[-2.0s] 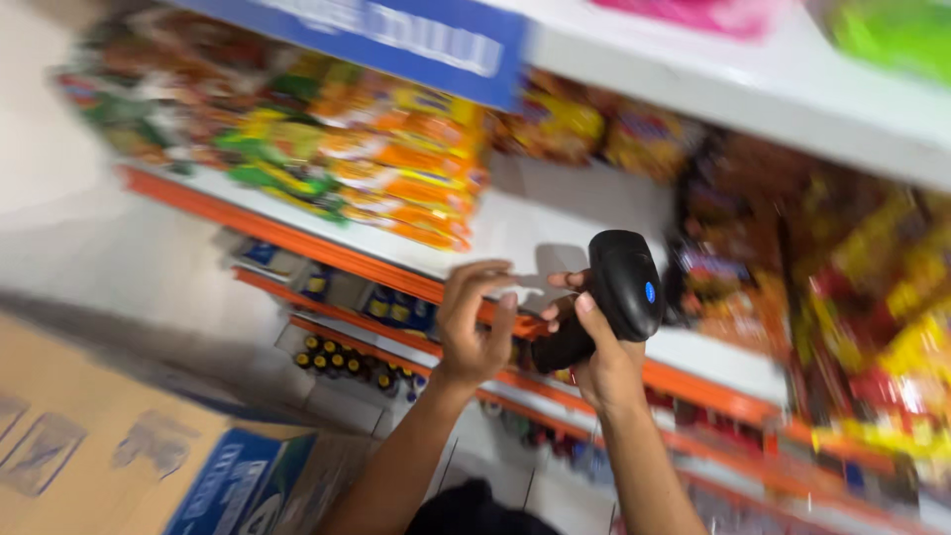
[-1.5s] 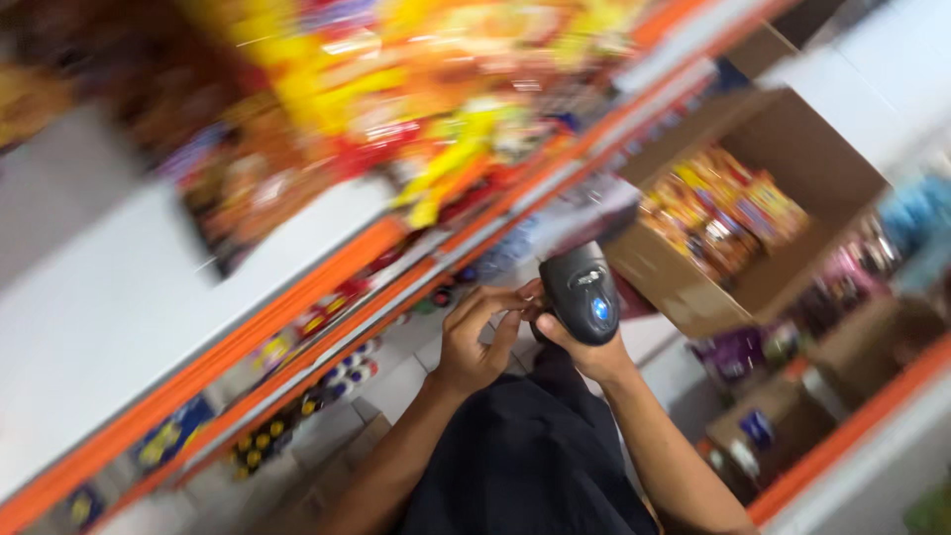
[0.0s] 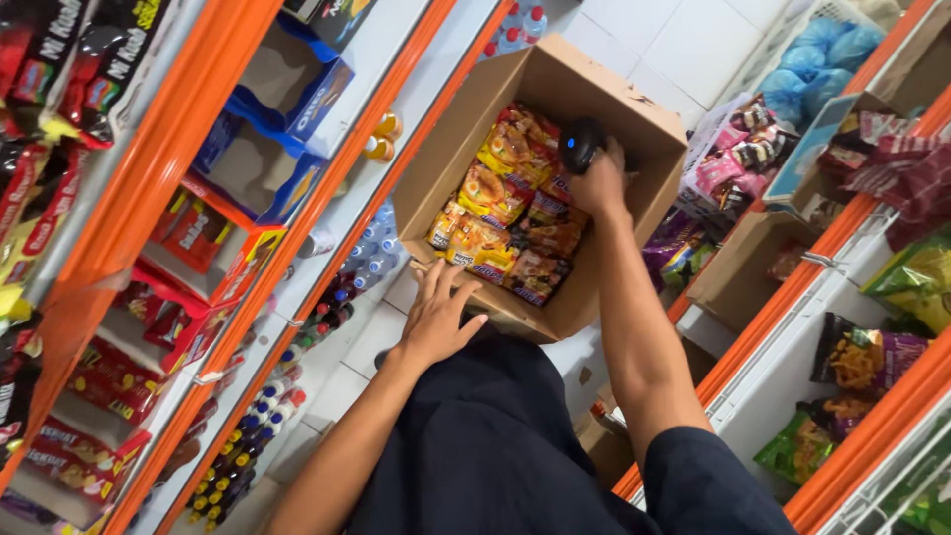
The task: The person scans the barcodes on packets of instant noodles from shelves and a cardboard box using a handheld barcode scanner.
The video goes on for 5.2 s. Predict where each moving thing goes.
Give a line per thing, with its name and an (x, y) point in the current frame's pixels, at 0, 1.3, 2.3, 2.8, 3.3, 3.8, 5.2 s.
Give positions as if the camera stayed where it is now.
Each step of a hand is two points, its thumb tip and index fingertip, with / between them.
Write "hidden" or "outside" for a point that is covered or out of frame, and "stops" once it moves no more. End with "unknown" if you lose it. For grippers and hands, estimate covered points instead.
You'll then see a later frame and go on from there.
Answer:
black handheld barcode scanner: (581, 147) (541, 257) (537, 265) (520, 343) (491, 396) (495, 390) (182, 522)
orange Mie Sedaap Ayam Bawang noodle packet: hidden (460, 338) (370, 330) (341, 345) (273, 412) (277, 417) outside
left hand: (483, 318)/(477, 284) (467, 307)/(469, 282) (439, 292)/(420, 266) (431, 296)/(414, 266) (396, 323)/(387, 298) (406, 328)/(396, 303) outside
right hand: (569, 160)/(582, 138) (522, 272)/(522, 255) (489, 293)/(507, 267) (493, 366)/(493, 354) (464, 424)/(462, 416) (468, 416)/(466, 410) outside/(178, 525)

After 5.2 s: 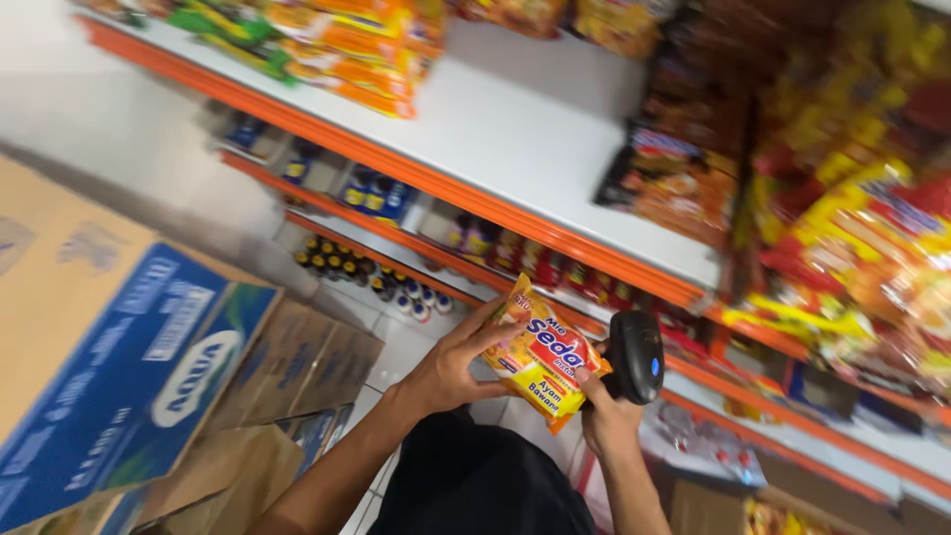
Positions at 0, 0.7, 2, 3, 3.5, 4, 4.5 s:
black handheld barcode scanner: (635, 358) (482, 190) outside (581, 272) (711, 528) outside (722, 504)
orange Mie Sedaap Ayam Bawang noodle packet: (542, 354) (382, 171) outside hidden hidden hidden hidden
left hand: (513, 392)/(522, 327) (371, 217)/(318, 157) outside (526, 243)/(531, 241) (696, 502)/(704, 501) (699, 530)/(749, 534) outside/(757, 533)
right hand: (577, 372)/(603, 346) (433, 215)/(450, 195) outside (542, 284)/(560, 261) (680, 519)/(688, 514) outside (709, 522)/(731, 514)

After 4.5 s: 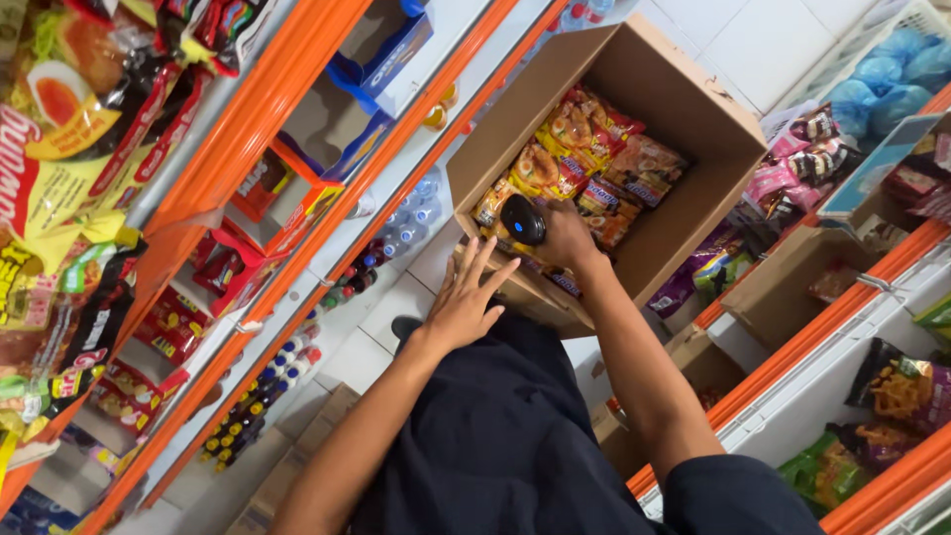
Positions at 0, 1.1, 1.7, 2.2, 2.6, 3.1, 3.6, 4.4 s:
black handheld barcode scanner: (523, 220) (595, 224) (572, 238) (573, 231) (589, 233) (586, 231) (564, 273) (578, 261)
yellow and black noodle packet: hidden (522, 263) (481, 237) (478, 210) (485, 203) (481, 190) (477, 171) (466, 229)
left hand: (502, 313)/(517, 261) (498, 281)/(497, 244) (449, 234)/(447, 214) (459, 237)/(451, 230) (481, 240)/(472, 211) (484, 235)/(462, 204) (489, 214)/(469, 187) (473, 272)/(450, 240)
right hand: (532, 245)/(536, 215) (566, 238)/(566, 218) (530, 267)/(548, 233) (528, 246)/(545, 233) (540, 246)/(559, 229) (544, 251)/(556, 234) (537, 297)/(538, 284) (535, 282)/(538, 251)

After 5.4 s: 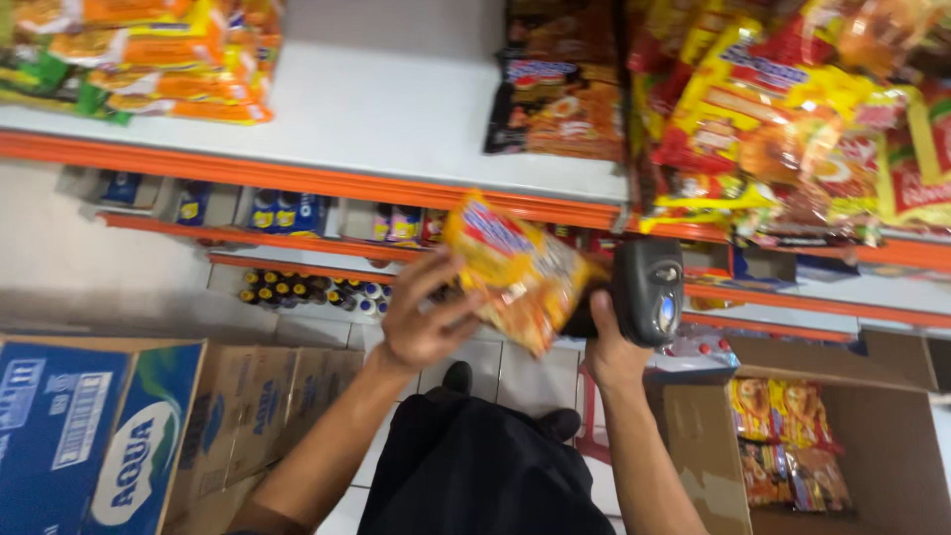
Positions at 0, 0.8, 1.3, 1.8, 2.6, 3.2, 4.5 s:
black handheld barcode scanner: (643, 291) (520, 152) (526, 136) (516, 141) (715, 453) (776, 435) (755, 411)
yellow and black noodle packet: (516, 270) (428, 76) (437, 37) (446, 24) hidden hidden hidden
left hand: (487, 320)/(486, 299) (422, 119)/(417, 90) (452, 117)/(432, 51) (464, 124)/(437, 49) (676, 438)/(701, 415) (680, 443)/(725, 427) (697, 448)/(734, 426)
right hand: (595, 291)/(611, 268) (514, 183)/(530, 136) (518, 166)/(533, 136) (510, 169)/(523, 123) (687, 443)/(686, 432) (757, 433)/(755, 426) (725, 418)/(736, 411)

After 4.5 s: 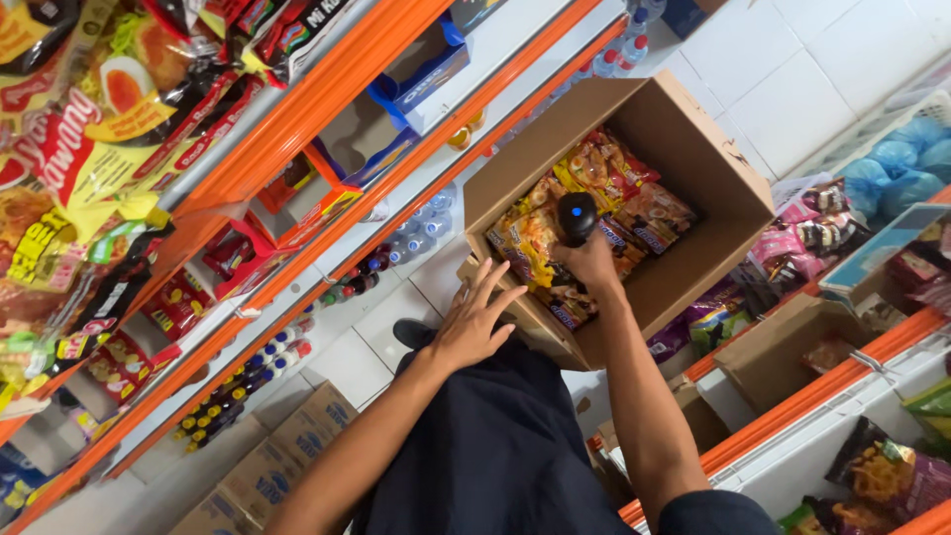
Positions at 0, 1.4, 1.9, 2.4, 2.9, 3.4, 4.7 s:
black handheld barcode scanner: (575, 218) (313, 352) (146, 438) (100, 448) (154, 508) outside outside
yellow and black noodle packet: (529, 245) (245, 390) (88, 471) (23, 508) (11, 521) (20, 520) outside
left hand: (512, 333)/(525, 290) (234, 416)/(240, 367) (111, 495)/(147, 441) (77, 516)/(61, 488) (67, 527)/(44, 502) (77, 524)/(55, 502) outside
right hand: (553, 250)/(561, 232) (288, 391)/(296, 363) (151, 485)/(141, 457) (110, 484)/(106, 463) outside/(162, 519) outside outside

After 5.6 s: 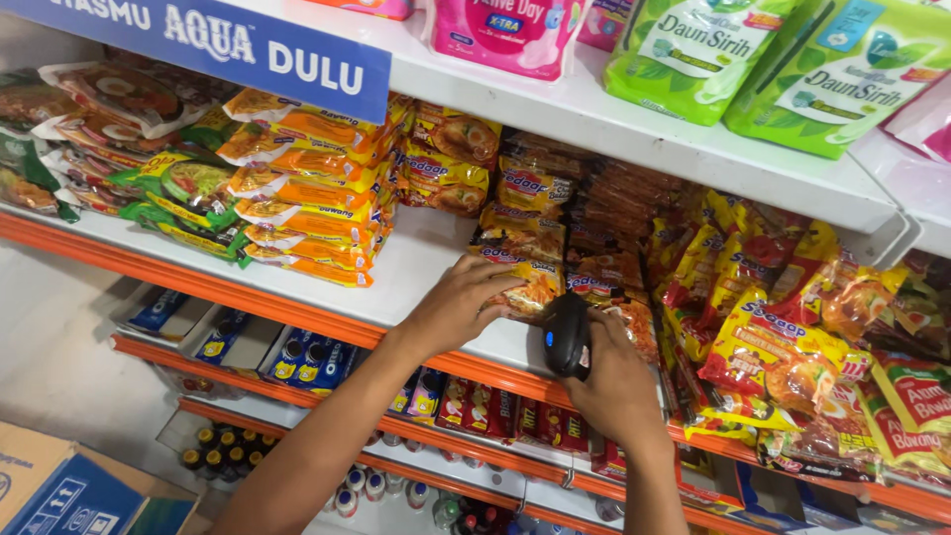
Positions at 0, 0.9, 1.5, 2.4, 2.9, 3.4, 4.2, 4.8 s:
black handheld barcode scanner: (566, 334) outside outside outside outside outside outside outside
yellow and black noodle packet: (517, 276) hidden hidden hidden hidden hidden (495, 297) (495, 297)
yellow and red noodle packet: hidden hidden outside outside outside outside outside (572, 491)
left hand: (508, 312)/(522, 279) outside outside outside outside outside outside (569, 521)/(566, 488)
right hand: (569, 378)/(587, 319) outside outside outside outside outside outside outside

